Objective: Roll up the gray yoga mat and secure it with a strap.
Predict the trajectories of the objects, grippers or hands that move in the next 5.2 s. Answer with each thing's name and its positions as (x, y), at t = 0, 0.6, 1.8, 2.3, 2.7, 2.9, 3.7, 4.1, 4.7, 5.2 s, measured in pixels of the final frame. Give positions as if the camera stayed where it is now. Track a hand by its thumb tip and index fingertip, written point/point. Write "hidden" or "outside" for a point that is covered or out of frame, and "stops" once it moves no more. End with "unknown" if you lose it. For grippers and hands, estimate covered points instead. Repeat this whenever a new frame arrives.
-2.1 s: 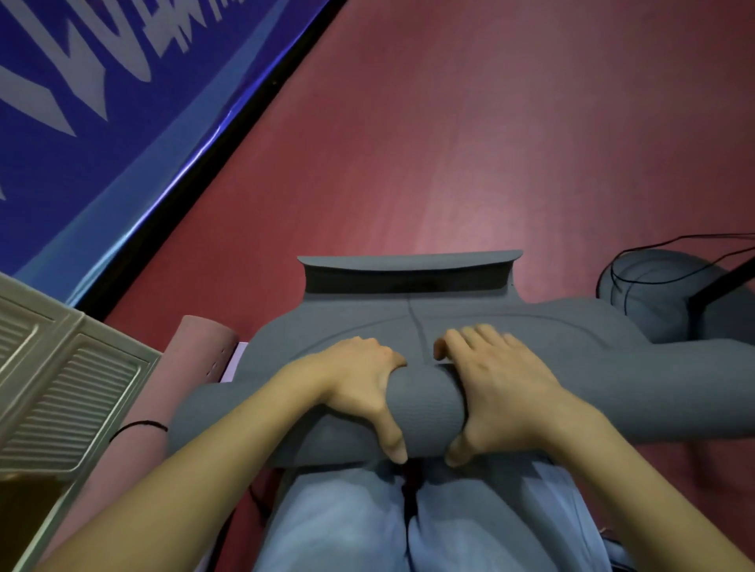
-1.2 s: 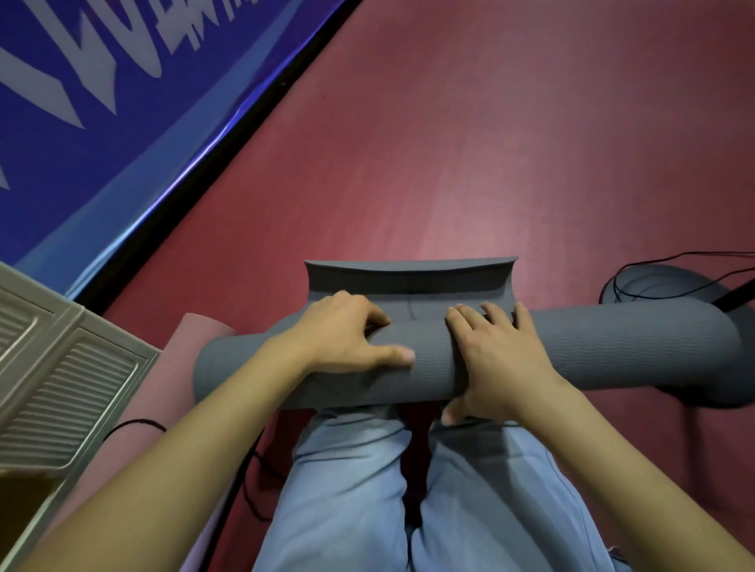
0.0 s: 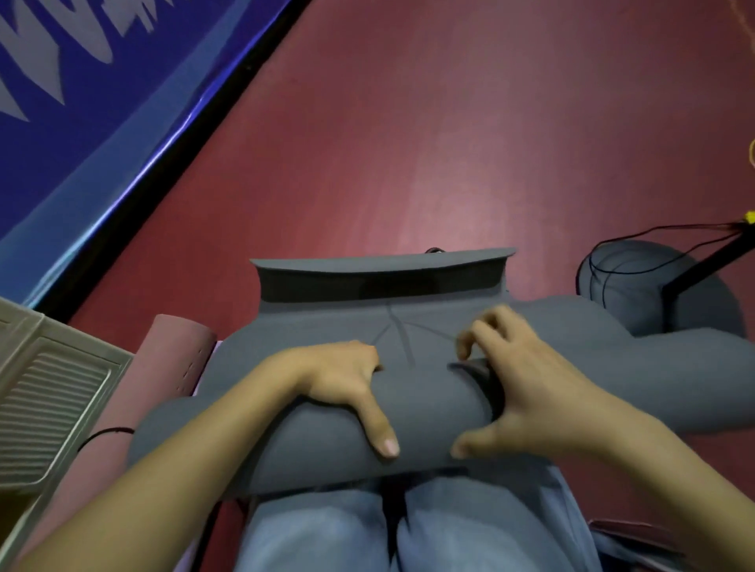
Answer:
gray yoga mat: (425, 407) (420, 345) (420, 352) (438, 398) (430, 373) (422, 359) (398, 337) (409, 362) (414, 369) (407, 337)
left hand: (390, 453)/(386, 418) (382, 313)/(366, 308) (395, 409)/(379, 342) (399, 459)/(395, 403) (394, 400)/(407, 341) (391, 369)/(396, 317) (375, 421)/(355, 318) (379, 429)/(355, 351) (373, 426)/(377, 374) (366, 337)/(372, 291)
right hand: (455, 464)/(460, 366) (436, 291)/(454, 310) (403, 301)/(452, 328) (427, 345)/(464, 367) (454, 329)/(468, 334) (443, 327)/(461, 333) (410, 280)/(433, 308) (413, 301)/(447, 322) (419, 307)/(456, 329) (437, 290)/(456, 304)

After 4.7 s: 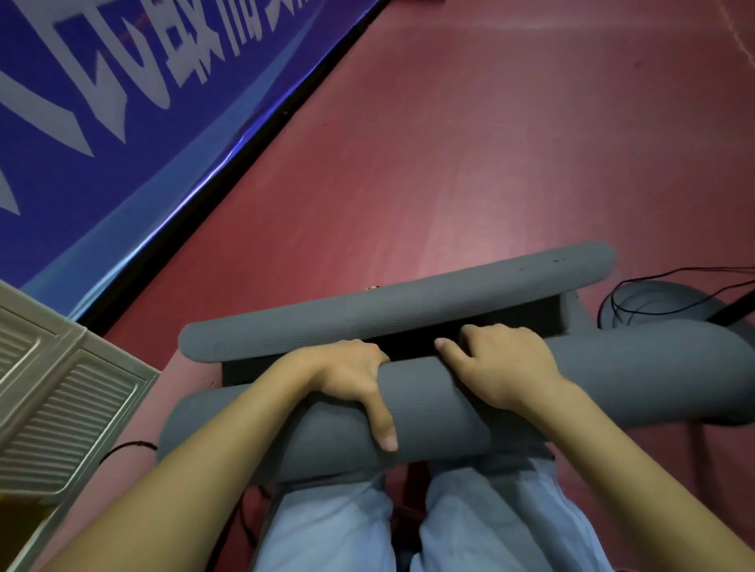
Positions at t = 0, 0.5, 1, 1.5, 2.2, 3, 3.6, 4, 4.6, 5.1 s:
gray yoga mat: (431, 395) (424, 364) (418, 357) (426, 386) (425, 383) (415, 376) (432, 402) (442, 403) (506, 238) (420, 344)
left hand: (389, 449)/(394, 399) (385, 362)/(392, 319) (388, 425)/(371, 338) (383, 444)/(382, 369) (383, 363)/(387, 335) (396, 437)/(362, 357) (407, 421)/(393, 350) (404, 437)/(397, 387) (451, 335)/(425, 261) (409, 396)/(395, 306)
right hand: (437, 335)/(472, 359) (454, 319)/(472, 335) (439, 298)/(466, 330) (437, 322)/(470, 345) (449, 322)/(464, 339) (432, 312)/(458, 330) (460, 314)/(475, 333) (456, 446)/(452, 463) (448, 334)/(509, 278) (426, 381)/(468, 248)

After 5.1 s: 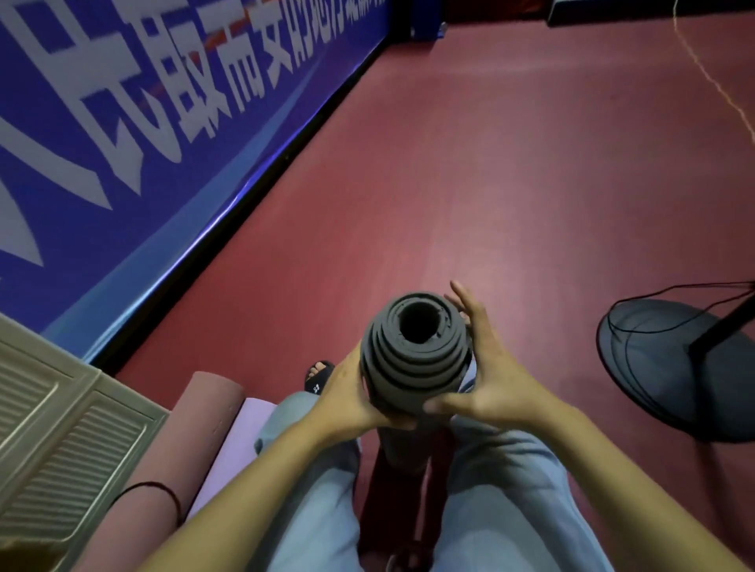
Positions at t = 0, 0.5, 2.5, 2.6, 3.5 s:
gray yoga mat: (415, 372) (410, 365) hidden hidden (363, 384)
left hand: (408, 423)/(391, 338) (420, 414)/(402, 351) unknown
right hand: (421, 406)/(452, 283) (341, 335)/(358, 292) unknown

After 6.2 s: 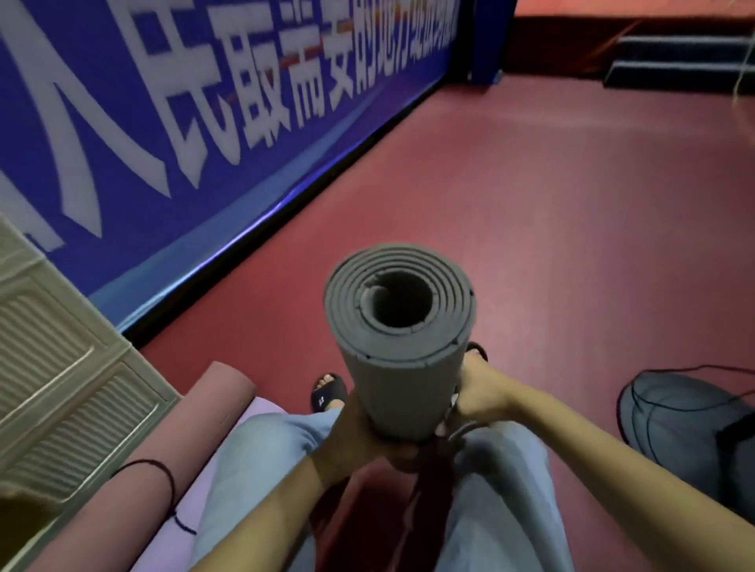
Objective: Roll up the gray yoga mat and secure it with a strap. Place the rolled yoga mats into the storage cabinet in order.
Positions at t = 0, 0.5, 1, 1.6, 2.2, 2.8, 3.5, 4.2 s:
gray yoga mat: hidden (246, 280) hidden hidden hidden hidden hidden outside
black elastic strap: hidden (294, 359) outside hidden hidden hidden outside outside

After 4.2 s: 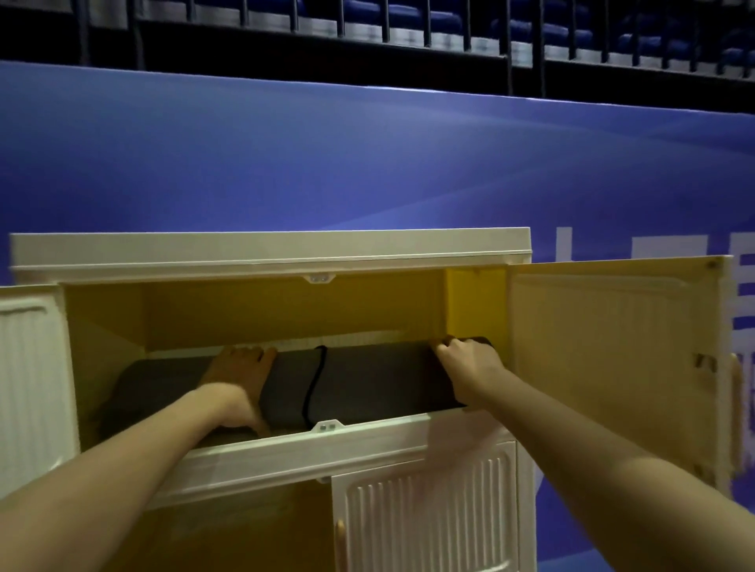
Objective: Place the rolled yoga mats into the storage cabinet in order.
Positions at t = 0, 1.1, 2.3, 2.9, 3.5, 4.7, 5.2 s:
gray yoga mat: (330, 383) (284, 470) (284, 470) hidden hidden hidden hidden
black elastic strap: (315, 383) (307, 408) (307, 408) hidden hidden hidden hidden
cream ribbed cabinet door: (24, 389) (24, 389) (136, 393) (224, 357) (200, 346) stops
cream ribbed cabinet door: (619, 360) (619, 360) (464, 354) (439, 339) (419, 345) stops
left hand: (276, 439)/(269, 356) (228, 439)/(210, 420) (142, 518)/(105, 523) (232, 439)/(123, 427) (223, 465)/(156, 432) outside outside
right hand: (462, 378)/(443, 354) (377, 417)/(368, 381) (388, 418)/(395, 420) (388, 455)/(395, 369) (379, 476)/(370, 407) outside outside

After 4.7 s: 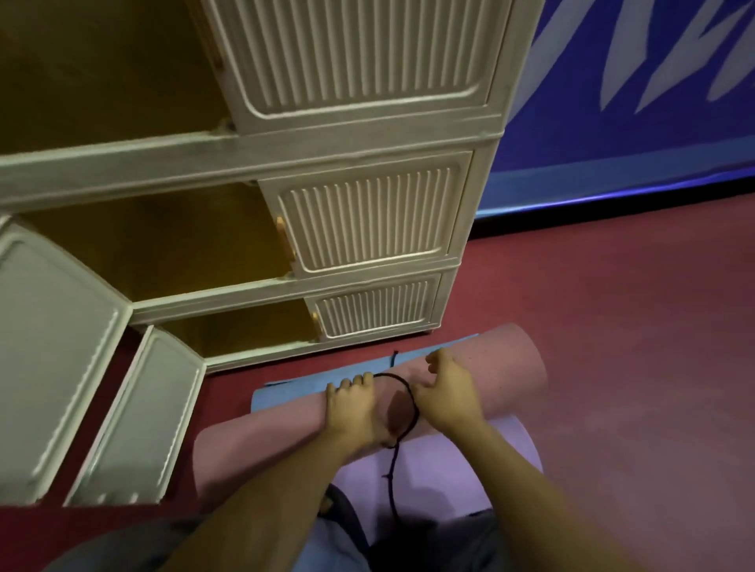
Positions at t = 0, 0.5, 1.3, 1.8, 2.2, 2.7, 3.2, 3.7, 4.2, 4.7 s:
pink rolled yoga mat: (383, 410) (312, 414) hidden hidden hidden outside hidden outside outside outside
left hand: (396, 440)/(367, 387) (376, 442)/(291, 377) unknown
right hand: (420, 382)/(428, 368) (197, 82)/(213, 57) unknown

